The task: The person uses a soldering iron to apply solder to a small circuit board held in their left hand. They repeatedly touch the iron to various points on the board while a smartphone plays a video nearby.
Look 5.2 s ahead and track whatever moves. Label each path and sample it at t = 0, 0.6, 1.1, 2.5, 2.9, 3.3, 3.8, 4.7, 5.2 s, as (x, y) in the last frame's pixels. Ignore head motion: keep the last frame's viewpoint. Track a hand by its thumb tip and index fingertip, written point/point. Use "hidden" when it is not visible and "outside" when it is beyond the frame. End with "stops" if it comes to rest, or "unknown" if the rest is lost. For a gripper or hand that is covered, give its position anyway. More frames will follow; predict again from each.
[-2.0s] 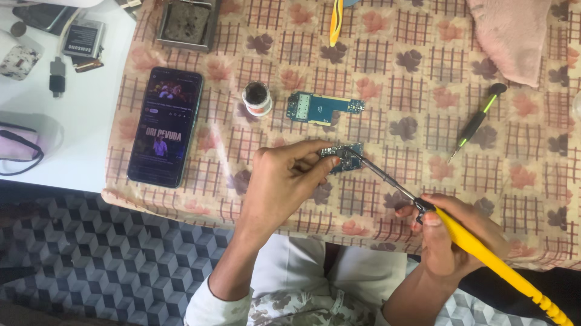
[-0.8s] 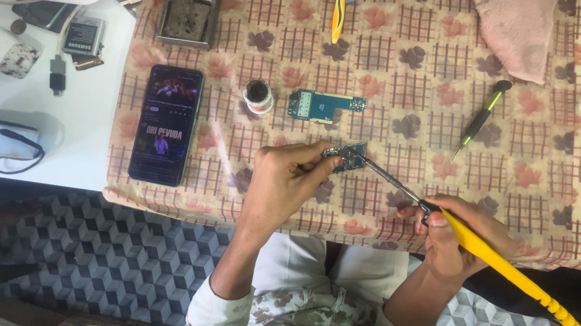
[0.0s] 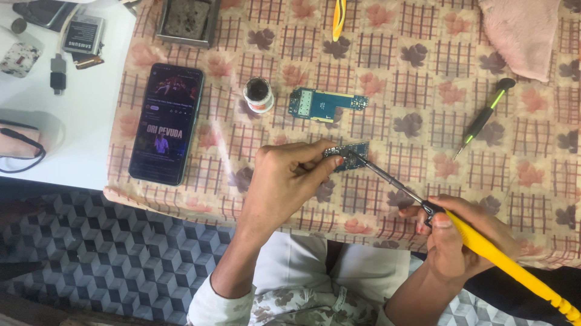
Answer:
yellow soldering iron: (461, 230) (462, 226) (471, 201) (476, 197) (460, 180) (445, 180) (431, 181) (462, 181) (472, 186)
small rectangular circuit board: (347, 157) (348, 156) (340, 142) (339, 156) (356, 180) (360, 185) (358, 187) (359, 186) (360, 179)
left hand: (335, 163)/(334, 143) (336, 160)/(335, 139) (321, 154)/(318, 138) (330, 159)/(331, 157) (351, 182)/(354, 167) (355, 189)/(360, 169) (355, 190)/(362, 174) (352, 188)/(356, 173) (350, 180)/(355, 167)
right hand: (445, 212)/(445, 199) (452, 214)/(451, 200) (465, 204)/(462, 190) (463, 195)/(480, 170) (407, 187)/(434, 171) (383, 183)/(417, 171) (374, 180)/(407, 172) (451, 177)/(433, 171) (504, 192)/(470, 187)

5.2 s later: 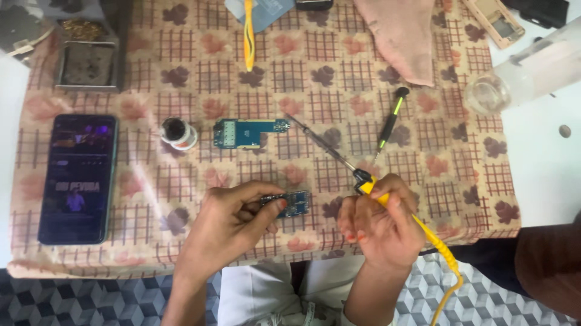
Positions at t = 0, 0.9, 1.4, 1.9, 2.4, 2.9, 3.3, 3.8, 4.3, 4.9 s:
yellow soldering iron: (379, 195) (375, 191) (356, 220) stops
small rectangular circuit board: (287, 204) (248, 161) (248, 164) (253, 166) (252, 167) (252, 167) (251, 170) (255, 167) stops
left hand: (277, 206)/(281, 193) (244, 174)/(241, 150) (241, 175)/(240, 157) (247, 176)/(247, 161) (245, 175)/(247, 165) (245, 176)/(247, 165) (249, 176)/(249, 162) (247, 177)/(249, 162) (250, 176)/(250, 158) (249, 177)/(249, 157)
right hand: (403, 196)/(378, 196) (431, 210)/(371, 176) (352, 217)/(355, 207) (343, 218)/(348, 210) (344, 216)/(347, 209) (346, 216)/(348, 208) (341, 218)/(347, 208) (348, 222)/(351, 212) stops

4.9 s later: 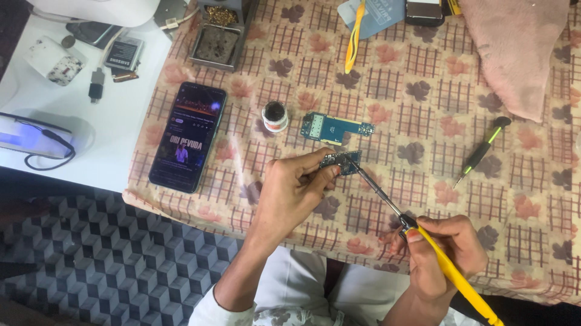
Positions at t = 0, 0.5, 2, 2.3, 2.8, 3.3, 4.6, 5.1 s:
yellow soldering iron: (427, 241) (425, 241) (439, 242) (462, 243) (482, 240) (459, 246) stops
small rectangular circuit board: (340, 163) (340, 163) (341, 163) (343, 163) (347, 173) stops
left hand: (333, 171)/(336, 153) (333, 171)/(334, 151) (329, 166)/(332, 151) (330, 169)/(330, 159) (337, 173)/(335, 170) stops
right hand: (423, 237)/(426, 228) (421, 233)/(423, 227) (418, 233)/(435, 228) (445, 239)/(465, 224) (483, 239)/(469, 235) (453, 237)/(456, 226) (449, 241)/(453, 229) (450, 239)/(453, 230)

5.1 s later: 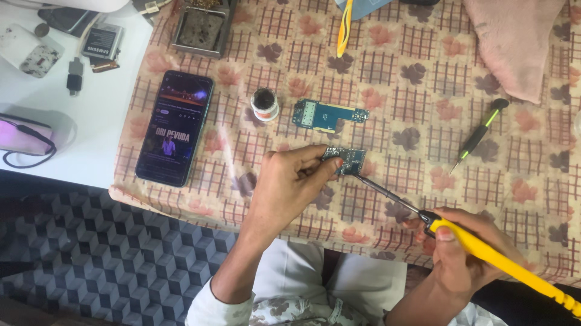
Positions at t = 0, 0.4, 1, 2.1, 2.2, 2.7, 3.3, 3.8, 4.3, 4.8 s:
yellow soldering iron: (454, 234) (455, 234) (455, 235) (457, 234) (455, 233) (478, 250) (495, 249) (458, 239) stops
small rectangular circuit board: (344, 160) (345, 161) (345, 161) (346, 159) (344, 158) (334, 167) (344, 165) stops
right hand: (448, 224)/(451, 214) (451, 227)/(456, 211) (449, 229)/(455, 211) (449, 226)/(451, 212) (447, 227)/(449, 213) (467, 242)/(457, 224) (490, 241)/(477, 231) (456, 232)/(451, 221) (450, 228)/(447, 220) (447, 229)/(446, 219)

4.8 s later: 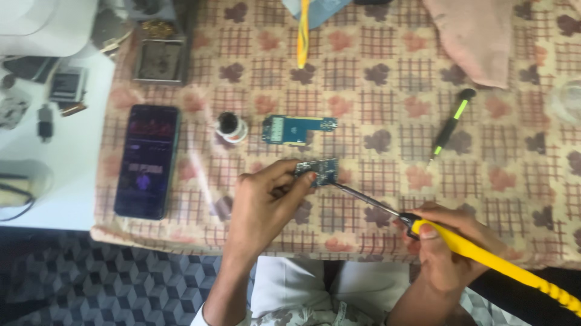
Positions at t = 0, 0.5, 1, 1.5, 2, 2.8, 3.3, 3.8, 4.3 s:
yellow soldering iron: (436, 234) (435, 237) (467, 229) (460, 235) (436, 230) (436, 230) (441, 230) (444, 225) (441, 222)
small rectangular circuit board: (317, 172) (316, 176) (311, 174) (311, 170) (311, 171) (309, 175) (306, 177) (299, 177) (300, 179)
right hand: (426, 226)/(427, 215) (437, 250)/(429, 203) (484, 226)/(452, 212) (467, 227)/(449, 228) (437, 220)/(447, 217) (434, 219)/(424, 217) (439, 223)/(428, 222) (444, 215)/(434, 215) (444, 219)/(434, 212)

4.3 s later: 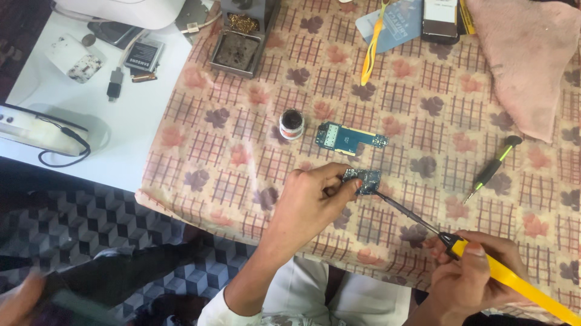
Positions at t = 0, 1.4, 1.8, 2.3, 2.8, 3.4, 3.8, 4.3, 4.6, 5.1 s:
yellow soldering iron: (472, 254) (479, 261) (482, 264) (477, 260) (473, 259) (474, 258) (495, 267) outside outside (515, 240)
small rectangular circuit board: (361, 181) (387, 230) (387, 230) (387, 230) (387, 230) (387, 230) (387, 230) (379, 211) (384, 220) (371, 192)
left hand: (357, 184)/(353, 176) (317, 218)/(346, 177) (299, 281)/(357, 249) outside/(374, 285) outside/(391, 304) outside/(394, 312) (374, 235)/(363, 209) (352, 203)/(353, 180) (357, 207)/(355, 181) (342, 189)/(342, 169)
right hand: (476, 250)/(465, 243) (483, 258)/(469, 257) (486, 259)/(470, 258) (482, 253)/(469, 255) (480, 254)/(466, 255) (478, 253)/(465, 254) (508, 267)/(493, 256) outside outside (534, 241)/(509, 214)

